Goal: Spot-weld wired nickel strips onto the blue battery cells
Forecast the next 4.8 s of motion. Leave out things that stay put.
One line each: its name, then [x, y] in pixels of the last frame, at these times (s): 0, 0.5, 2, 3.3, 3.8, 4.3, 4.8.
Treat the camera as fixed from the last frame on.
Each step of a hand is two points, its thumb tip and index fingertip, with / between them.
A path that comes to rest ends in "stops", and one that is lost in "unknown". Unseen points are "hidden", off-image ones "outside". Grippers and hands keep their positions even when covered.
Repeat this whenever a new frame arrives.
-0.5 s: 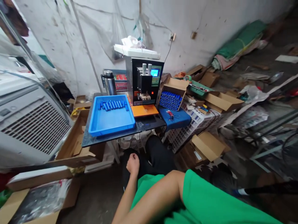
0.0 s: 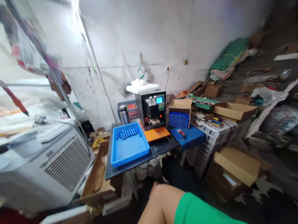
wired nickel strip: hidden hidden [183, 127] [185, 123] [185, 122] [180, 131] [175, 141]

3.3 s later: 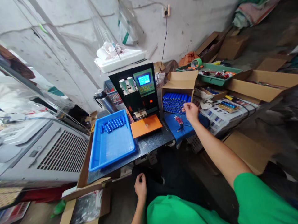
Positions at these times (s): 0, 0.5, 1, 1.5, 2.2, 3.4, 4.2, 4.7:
blue battery cell: [124, 121] [124, 121] [124, 121] [124, 121] [124, 121] [124, 131] [121, 133] [142, 126]
wired nickel strip: [182, 111] [182, 111] [172, 129] [164, 144] [155, 151] [147, 132] [147, 130] [149, 125]
left hand: [144, 174]/[144, 174] [143, 175]/[144, 175] [158, 162]/[158, 159] [162, 148]/[163, 149] [156, 152]/[156, 154] [127, 131]/[126, 131] [126, 132]/[125, 130] [147, 126]/[146, 125]
right hand: [184, 102]/[185, 105] [186, 103]/[187, 105] [177, 120]/[177, 122] [166, 136]/[166, 138] [154, 150]/[156, 150] [146, 127]/[148, 128] [146, 125]/[149, 127] [149, 121]/[151, 123]

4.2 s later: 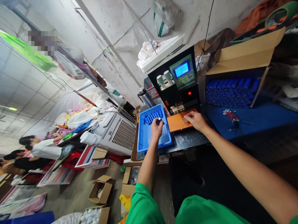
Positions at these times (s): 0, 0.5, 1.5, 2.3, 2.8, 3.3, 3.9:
blue battery cell: [158, 121] [178, 117] [179, 116] [179, 116] [179, 116] [180, 117] [181, 116]
wired nickel strip: [183, 121] [186, 115] [182, 112] [182, 112] [182, 112] [185, 114] [186, 114]
left hand: [162, 120]/[161, 119] [184, 116]/[182, 115] [184, 116]/[184, 113] [184, 116]/[183, 113] [184, 116]/[184, 113] [184, 116]/[183, 115] [182, 124]/[182, 122]
right hand: [182, 115]/[186, 118] [186, 112]/[188, 114] [181, 110]/[182, 112] [182, 111]/[182, 112] [182, 112]/[183, 112] [186, 114]/[188, 117] [187, 113]/[190, 116]

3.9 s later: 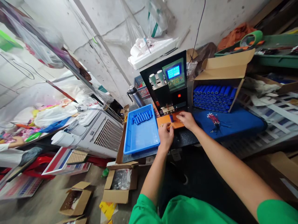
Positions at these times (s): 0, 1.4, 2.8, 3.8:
left hand: [172, 126]/[171, 124] [176, 125]/[176, 118] [173, 119]/[172, 116] [172, 119]/[173, 117]
right hand: [176, 116]/[179, 119] [178, 114]/[181, 118] [171, 112]/[173, 116] [170, 114]/[172, 116]

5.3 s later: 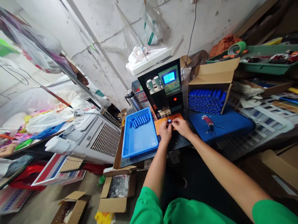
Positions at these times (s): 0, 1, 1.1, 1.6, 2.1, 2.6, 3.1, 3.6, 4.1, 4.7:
blue battery cell: [169, 123] [170, 122] [170, 122] [185, 107] [216, 99] hidden hidden hidden hidden hidden
wired nickel strip: [172, 123] hidden hidden [188, 111] hidden hidden hidden hidden hidden hidden
left hand: [170, 123]/[170, 119] [169, 123]/[171, 117] [169, 123]/[172, 117] [171, 121]/[168, 117] [172, 121]/[171, 120] [172, 121]/[173, 122] [173, 122]/[173, 123] [174, 122]/[174, 123] [174, 122]/[174, 123] [177, 125]/[176, 122]
right hand: [172, 122]/[172, 123] [172, 122]/[170, 119] [172, 122]/[171, 120] [186, 108]/[187, 112] [222, 90]/[220, 97] [218, 96]/[215, 99] [222, 96]/[217, 92] [213, 106]/[212, 106] [208, 113]/[212, 116] [208, 108]/[207, 112]

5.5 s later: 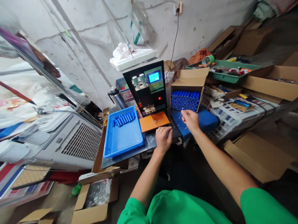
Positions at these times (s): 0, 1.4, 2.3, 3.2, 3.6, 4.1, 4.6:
blue battery cell: hidden hidden [127, 116] [151, 120] stops
wired nickel strip: [180, 119] [156, 124] [154, 122] [158, 119] [155, 116] stops
left hand: [171, 130]/[171, 127] [135, 126]/[135, 121] [132, 115]/[130, 113] [156, 119]/[153, 118] stops
right hand: [181, 110]/[182, 114] [156, 122]/[158, 124] [155, 120]/[156, 122] [158, 116]/[159, 119] [155, 115]/[156, 117] [152, 115]/[153, 117] [153, 115]/[152, 116]

